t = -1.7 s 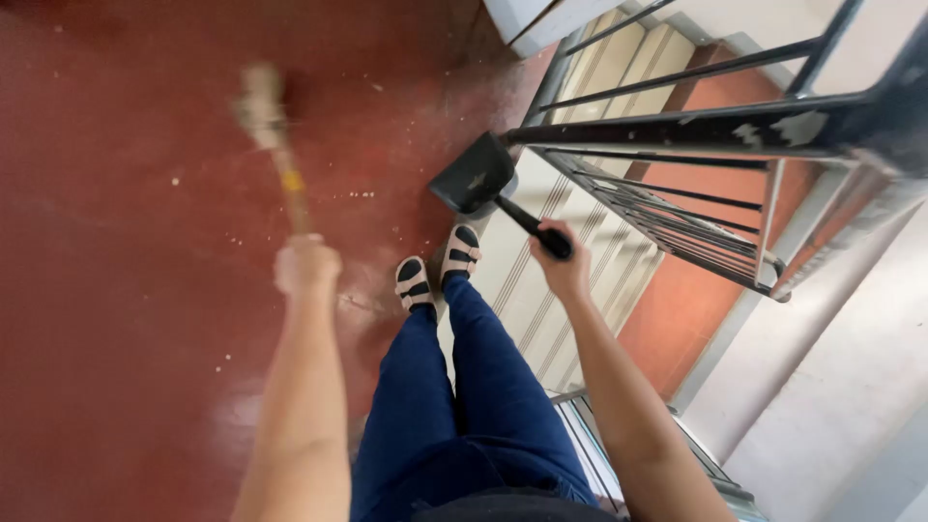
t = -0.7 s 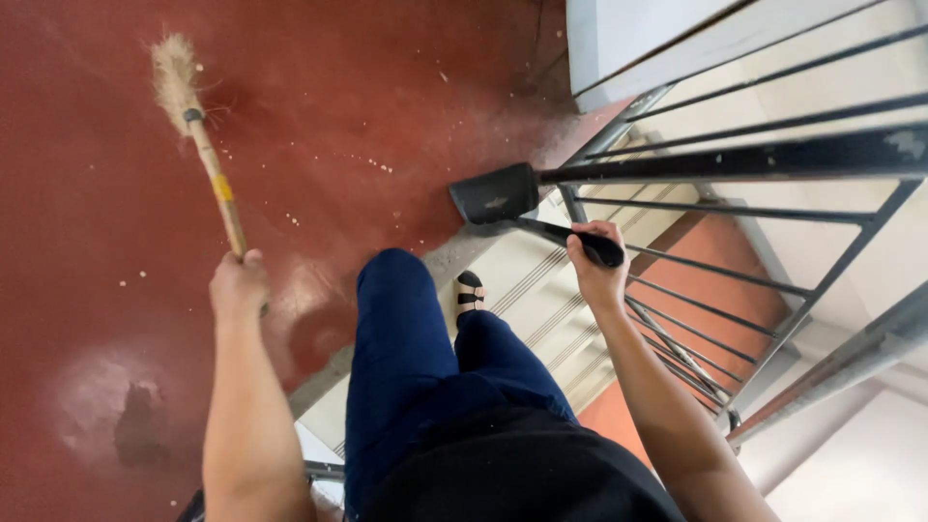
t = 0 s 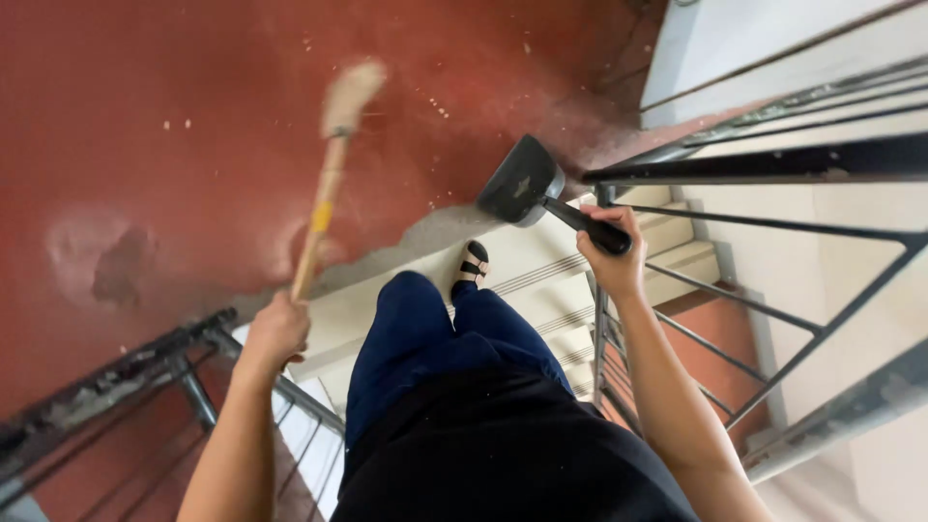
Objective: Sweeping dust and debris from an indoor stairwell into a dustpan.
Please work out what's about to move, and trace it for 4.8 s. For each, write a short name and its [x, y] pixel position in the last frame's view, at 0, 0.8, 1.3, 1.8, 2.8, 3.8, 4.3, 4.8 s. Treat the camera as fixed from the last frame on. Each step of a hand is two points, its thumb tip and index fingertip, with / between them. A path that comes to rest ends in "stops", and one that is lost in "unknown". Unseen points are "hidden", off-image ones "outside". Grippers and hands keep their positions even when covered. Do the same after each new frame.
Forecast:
wooden-handled broom with yellow tape: [325, 200] [202, 373] [279, 351] [342, 375] [273, 369] [241, 488] [198, 416] [171, 350]
black long-handled dustpan: [539, 193] [344, 262] [364, 265] [388, 276] [357, 317] [189, 420] [207, 399] [197, 364]
left hand: [304, 310]/[300, 314] [230, 445]/[242, 447] [299, 442]/[309, 432] [347, 479]/[352, 462] [322, 443]/[325, 430] outside [264, 463]/[250, 439] [223, 350]/[229, 346]
right hand: [578, 234]/[594, 221] [398, 273]/[390, 266] [408, 260]/[405, 245] [430, 264]/[428, 246] [397, 284]/[395, 265] [225, 384]/[220, 369] [239, 366]/[238, 350] [241, 344]/[239, 327]

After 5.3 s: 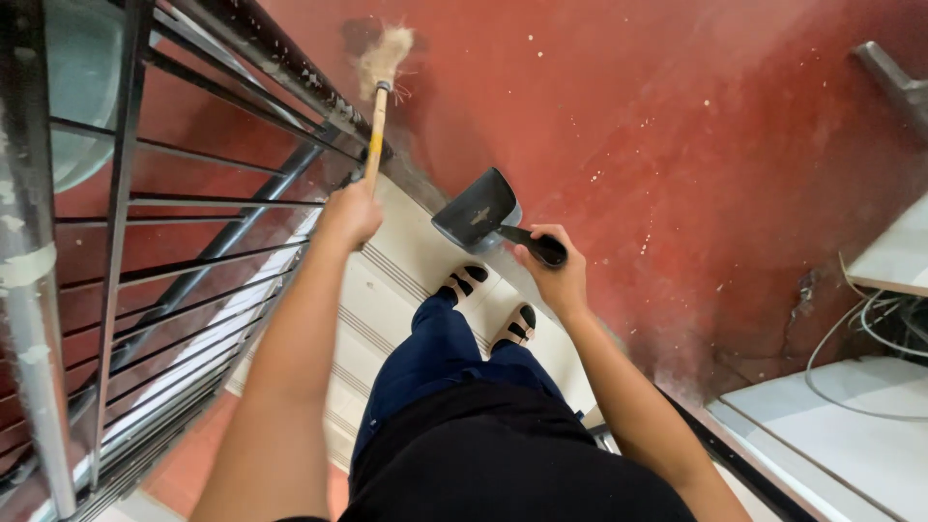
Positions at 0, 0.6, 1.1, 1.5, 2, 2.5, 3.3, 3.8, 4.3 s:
wooden-handled broom with yellow tape: [377, 138] [461, 141] [562, 309] [704, 275] [664, 428] [694, 374] [683, 427] [677, 448] [672, 430]
black long-handled dustpan: [492, 220] [550, 250] [620, 352] [657, 409] [681, 478] [686, 480] [680, 491] [671, 492] [667, 490]
left hand: [375, 207]/[370, 203] [405, 229]/[389, 208] [512, 324]/[496, 319] [623, 287]/[613, 258] [620, 410]/[601, 395] [646, 376]/[645, 354] [649, 413]/[648, 394] [662, 421]/[654, 413] [638, 401]/[640, 389]
right hand: [514, 252]/[532, 240] [579, 318]/[597, 311] [616, 413]/[632, 416] [640, 486]/[655, 492] outside outside outside outside outside

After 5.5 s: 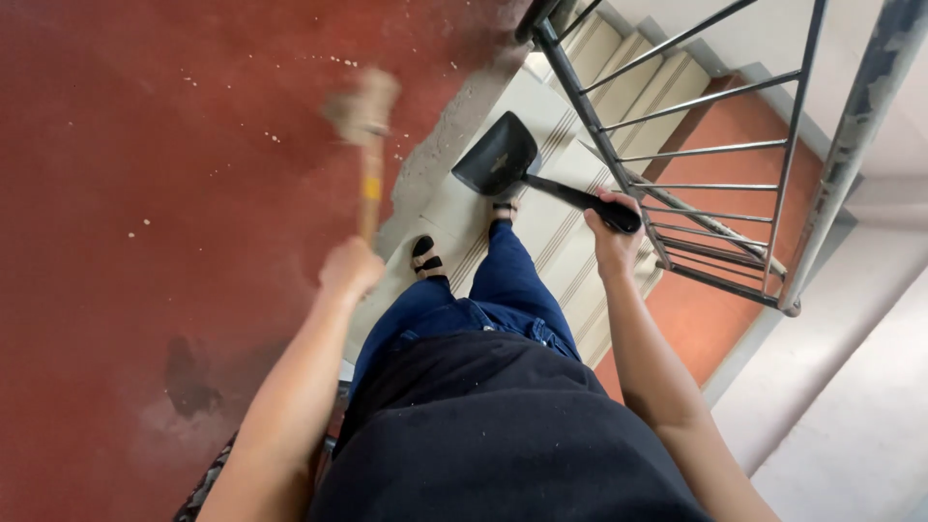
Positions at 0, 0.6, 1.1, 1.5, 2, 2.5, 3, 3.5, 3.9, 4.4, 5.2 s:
wooden-handled broom with yellow tape: [371, 177] [463, 223] [328, 263] [473, 304] [464, 371] [497, 444] [535, 442] [515, 460] [524, 448] [475, 456] [397, 433]
black long-handled dustpan: [512, 168] [507, 202] [503, 201] [497, 244] [471, 317] [452, 414] [446, 419] [463, 434] [465, 427] [465, 407] [454, 410]
left hand: [375, 261]/[363, 258] [433, 282]/[422, 281] [353, 307]/[334, 307] [477, 352]/[466, 341] [487, 413]/[472, 407] [547, 459]/[540, 453] [577, 446]/[568, 446] [557, 450]/[540, 454] [564, 457]/[539, 452] [502, 460]/[486, 454] [433, 429]/[420, 431]
right hand: [584, 211]/[606, 199] [578, 207]/[599, 192] [568, 176]/[575, 162] [546, 223]/[555, 210] [492, 295]/[497, 282] [460, 387]/[456, 376] [438, 400]/[431, 390] [448, 411]/[440, 403] [450, 407]/[442, 397] [454, 387]/[445, 379] [455, 383]/[448, 371]

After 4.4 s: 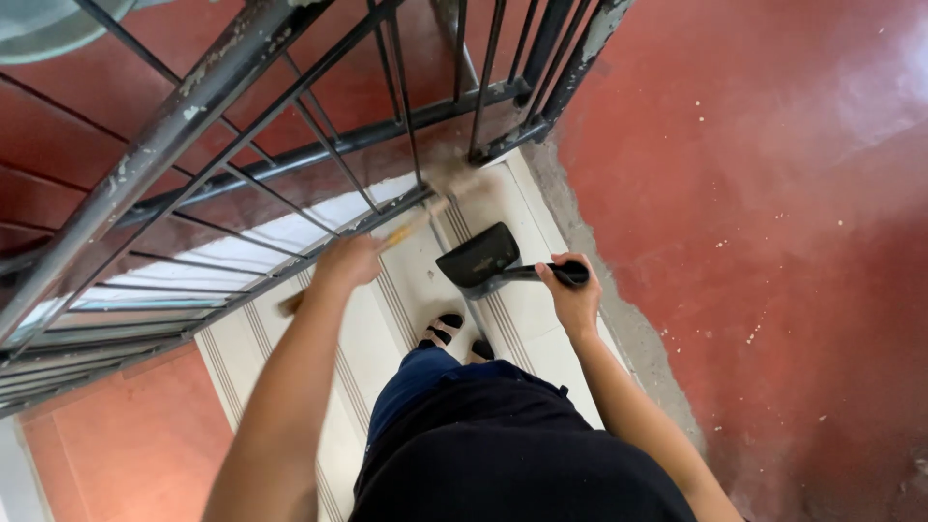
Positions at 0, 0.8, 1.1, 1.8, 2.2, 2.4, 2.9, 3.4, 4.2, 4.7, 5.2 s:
wooden-handled broom with yellow tape: [397, 236] [457, 172] [462, 154] [454, 156] [435, 225] [466, 256] [539, 241] [464, 262] [478, 210] stops
black long-handled dustpan: [496, 265] [521, 254] [529, 258] [538, 256] [553, 267] [565, 276] [600, 296] [606, 309] [598, 296] [597, 293] [607, 299]
left hand: [374, 265]/[384, 250] [437, 210]/[434, 195] [438, 167]/[430, 168] [420, 176]/[423, 168] [404, 246]/[409, 251] [458, 275]/[461, 283] [548, 256]/[552, 265] [453, 302]/[438, 295] [476, 243]/[469, 249] [469, 234]/[460, 238] [466, 229]/[453, 232]
right hand: [537, 268]/[554, 265] [562, 275]/[582, 276] [568, 280]/[588, 282] [569, 282]/[587, 284] [580, 292]/[599, 295] [592, 301]/[612, 304] [617, 350]/[636, 354] [630, 363]/[647, 364] [635, 343]/[650, 345] stops

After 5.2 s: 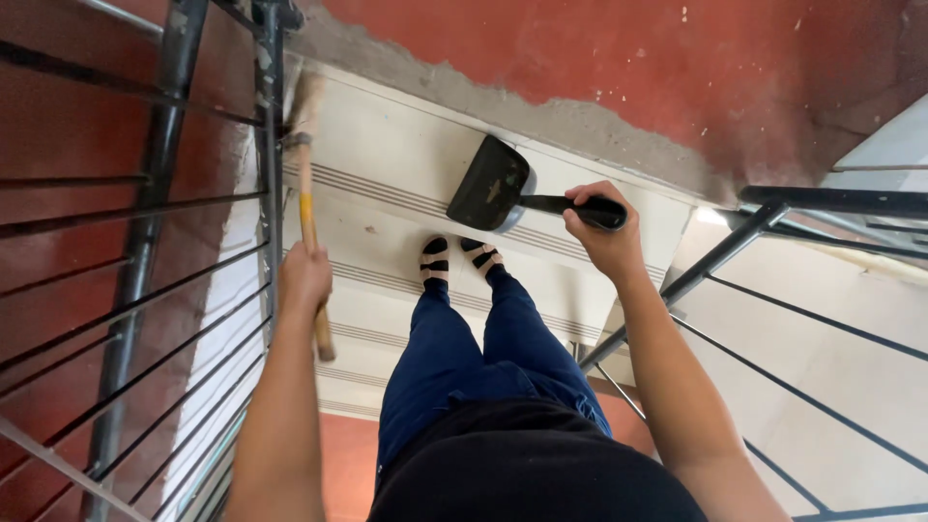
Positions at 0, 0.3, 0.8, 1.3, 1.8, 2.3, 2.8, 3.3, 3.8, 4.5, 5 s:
wooden-handled broom with yellow tape: [306, 210] [437, 235] [295, 252] [465, 234] [461, 268] [546, 288] [599, 293] [514, 248] [641, 331] [683, 305] [706, 289]
black long-handled dustpan: [509, 194] [507, 196] [536, 231] [662, 275] [694, 281] [710, 295] [728, 318] [736, 313] [697, 325] [679, 392] [679, 380]
left hand: [324, 250]/[320, 255] [438, 268]/[432, 272] [304, 327]/[295, 320] [474, 296]/[453, 280] [460, 318]/[461, 321] [514, 345]/[495, 338] [589, 332]/[573, 332] [499, 317]/[490, 302] [591, 362]/[567, 338] [630, 293]/[641, 279] [673, 300]/[670, 280]
right hand: [564, 215]/[578, 207] [558, 216]/[571, 206] [609, 262]/[625, 255] [717, 289]/[734, 282] [729, 280]/[743, 273] [759, 299]/[776, 292] [770, 322]/[788, 315] [769, 329]/[786, 323] [739, 358]/[759, 356] [681, 471]/[694, 481] [677, 445]/[690, 453]

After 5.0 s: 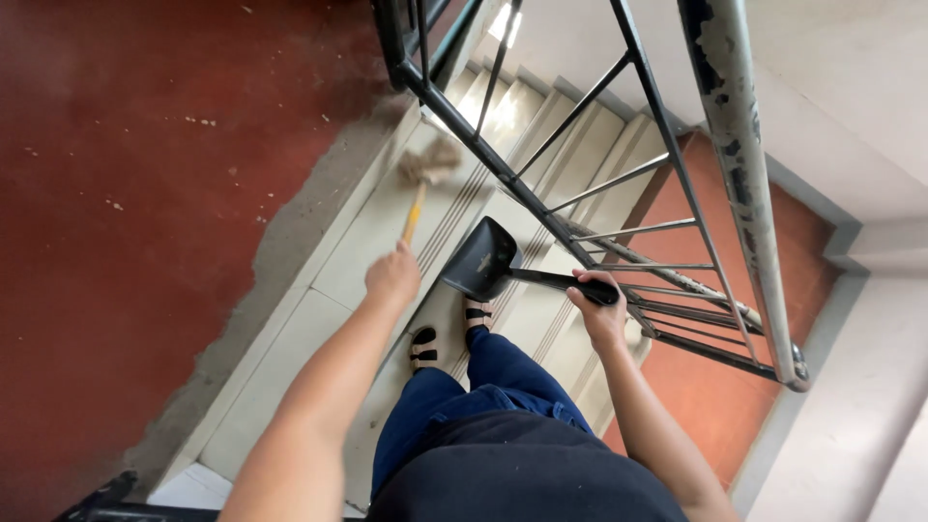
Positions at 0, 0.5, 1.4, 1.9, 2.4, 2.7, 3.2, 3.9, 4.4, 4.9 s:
wooden-handled broom with yellow tape: [413, 218] [387, 295] [379, 290] [434, 207] [398, 278] [415, 289] [391, 372] [345, 356] [429, 214] [394, 204]
black long-handled dustpan: [499, 268] [483, 280] [486, 299] [513, 253] [513, 239] [495, 268] [448, 347] [391, 337] [441, 249] [413, 248]
left hand: [408, 260]/[400, 247] [370, 351]/[368, 331] [344, 368]/[341, 335] [417, 260]/[409, 234] [392, 347]/[381, 326] [388, 379]/[380, 351] [350, 467]/[348, 436] [333, 457]/[326, 430] [418, 257]/[418, 253] [385, 241]/[391, 245]
right hand: [565, 292]/[580, 281] [538, 311]/[552, 301] [555, 326]/[573, 319] [569, 280]/[586, 270] [564, 269]/[578, 258] [559, 290]/[573, 279] [533, 356]/[551, 342] [476, 312]/[490, 293] [514, 257]/[523, 237] [488, 240]/[493, 221]

